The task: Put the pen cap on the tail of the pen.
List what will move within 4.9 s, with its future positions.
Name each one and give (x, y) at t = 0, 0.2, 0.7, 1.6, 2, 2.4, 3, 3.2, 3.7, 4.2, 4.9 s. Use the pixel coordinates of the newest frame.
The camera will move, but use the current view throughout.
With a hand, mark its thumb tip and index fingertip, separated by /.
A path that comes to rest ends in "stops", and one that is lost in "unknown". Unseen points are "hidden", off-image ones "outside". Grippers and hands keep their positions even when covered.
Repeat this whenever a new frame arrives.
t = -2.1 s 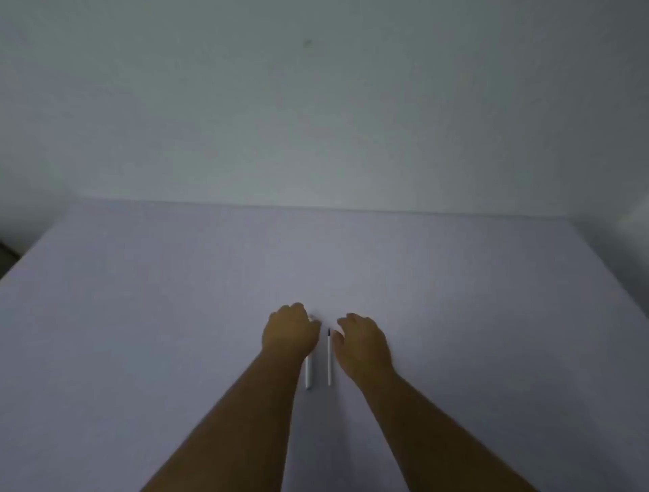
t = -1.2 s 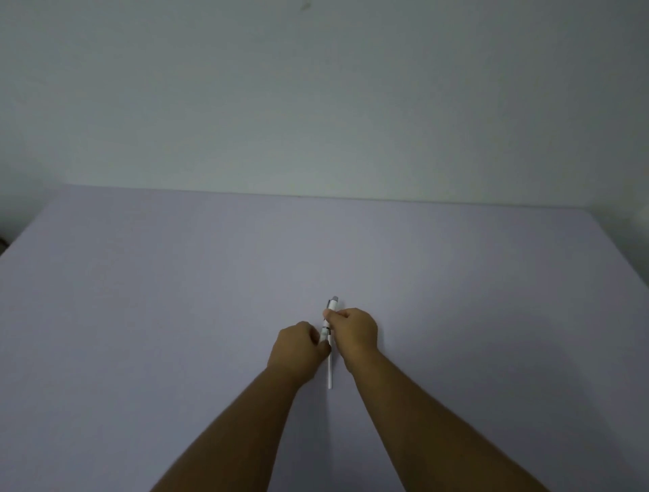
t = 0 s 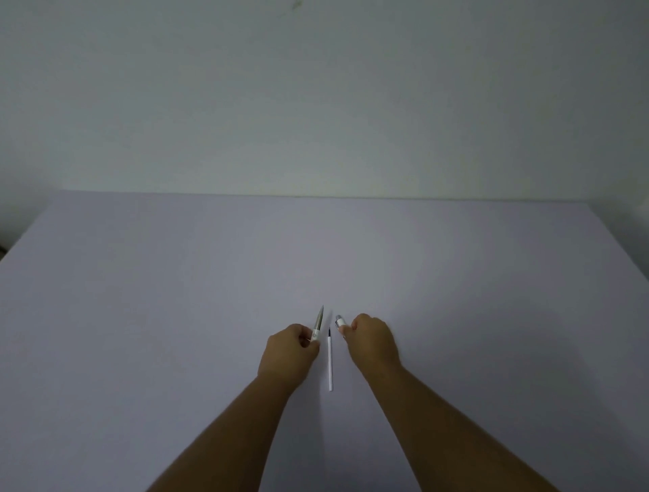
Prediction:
silver pen tip section: (318, 320) (326, 323) (333, 338) (334, 357) (336, 371) (334, 370) (328, 363) (330, 362) (336, 353) (338, 339) (336, 375)
clear pen refill with dark tip: hidden hidden hidden hidden hidden hidden hidden hidden hidden (331, 315) (319, 336)
left hand: (315, 338)/(312, 335) (319, 332)/(317, 333) (318, 326)/(317, 326) (319, 329)/(317, 330) (322, 333)/(320, 335) (319, 334)/(317, 334) (318, 331)/(315, 332) (318, 330)/(315, 331) (318, 329)/(315, 329) (319, 331)/(324, 319) (311, 353)/(315, 342)
right hand: (343, 317)/(354, 330) (328, 300)/(336, 325) (331, 307)/(327, 314) (328, 310)/(328, 316) (328, 311)/(335, 323) (333, 316)/(328, 315) (332, 312)/(327, 312) (330, 310)/(329, 314) (329, 312)/(325, 315) (338, 300)/(336, 297) (343, 347)/(347, 351)

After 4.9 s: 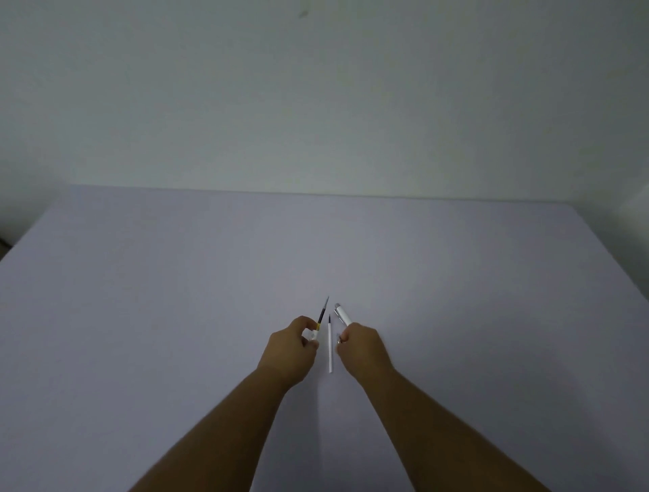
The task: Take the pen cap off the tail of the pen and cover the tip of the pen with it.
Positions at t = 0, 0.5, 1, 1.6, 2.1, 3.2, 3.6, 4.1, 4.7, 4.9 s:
silver pen tip section: (340, 342) (336, 335) (336, 335) (336, 335) (336, 335) (336, 335) (336, 330) (337, 325) (340, 288) (339, 300)
clear pen refill with dark tip: (320, 321) (320, 321) (365, 307) (357, 344) hidden hidden hidden hidden (363, 346) (363, 346)
white pen refill: (330, 344) (330, 344) (330, 344) (330, 344) (328, 343) (332, 302) (323, 317) (311, 315) (323, 320) (326, 321)
left hand: (312, 336)/(316, 326) (313, 335)/(316, 325) (316, 332)/(317, 322) (315, 328)/(312, 328) (309, 323)/(305, 323) (315, 331)/(310, 335) (321, 327)/(318, 331) (312, 327)/(310, 312) (320, 328)/(323, 312) (323, 328)/(323, 313)
right hand: (342, 332)/(346, 337) (348, 321)/(348, 330) (366, 302)/(360, 310) (354, 330)/(364, 343) (337, 313)/(340, 315) (346, 286)/(339, 293) (330, 301)/(329, 307) (340, 321)/(345, 322) (345, 281)/(342, 283) (338, 290)/(336, 292)

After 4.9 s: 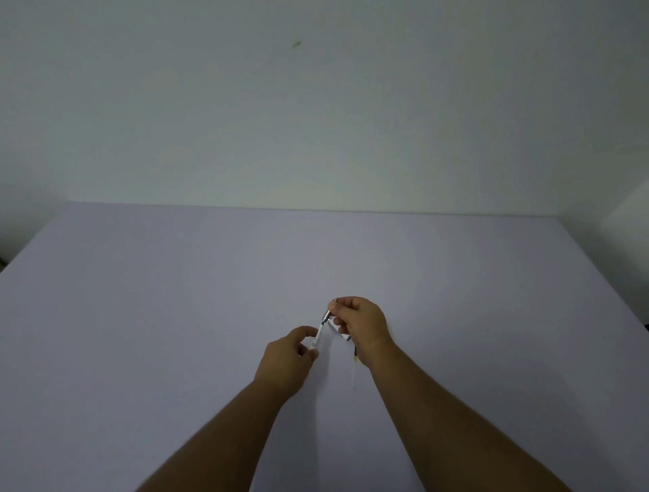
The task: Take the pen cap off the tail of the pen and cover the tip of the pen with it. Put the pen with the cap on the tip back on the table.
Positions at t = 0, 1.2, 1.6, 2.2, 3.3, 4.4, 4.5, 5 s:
white pen barrel: (313, 348) (318, 345) (319, 342) (325, 342) (325, 338) (314, 352) (312, 353) (319, 360)
white pen cap: (340, 330) (340, 330) (340, 330) (340, 330) (340, 330) (334, 327) (334, 328) (331, 298)
silver pen tip section: (329, 313) (328, 341) (331, 339) (339, 341) (341, 320) (319, 298) (316, 298) (331, 313)
left hand: (316, 342)/(316, 327) (322, 338)/(319, 339) (322, 335)/(320, 337) (327, 336)/(323, 339) (328, 332)/(325, 337) (321, 337)/(319, 344) (318, 337)/(318, 343) (329, 342)/(327, 346)
right hand: (331, 304)/(329, 306) (312, 311)/(332, 327) (319, 307)/(329, 325) (322, 308)/(331, 321) (320, 310)/(329, 320) (333, 325)/(341, 323) (335, 326)/(341, 322) (323, 296)/(328, 298)

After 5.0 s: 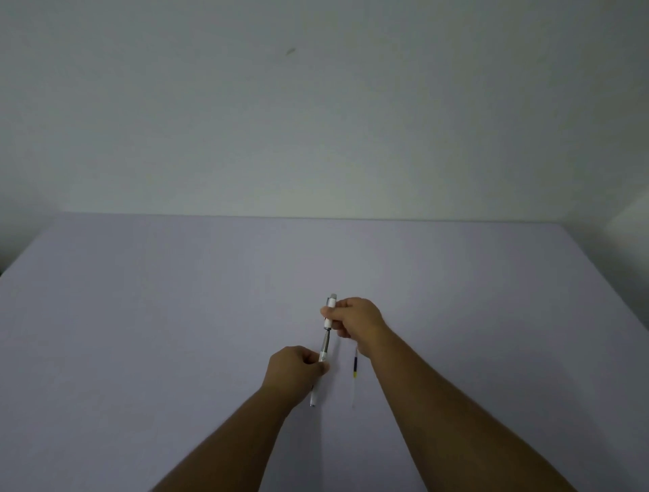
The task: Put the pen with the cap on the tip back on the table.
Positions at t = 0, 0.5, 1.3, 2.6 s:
white pen cap: (330, 311) (330, 339) (322, 348) (323, 349)
clear pen refill with dark tip: (355, 375) (355, 375) (355, 376) (342, 374)
left hand: (328, 360)/(325, 364) (330, 366)/(330, 376) (324, 369)/(320, 369) (326, 367)/(318, 378)
right hand: (321, 311)/(326, 313) (319, 342)/(326, 345) (358, 363)/(360, 366) (339, 356)/(343, 371)

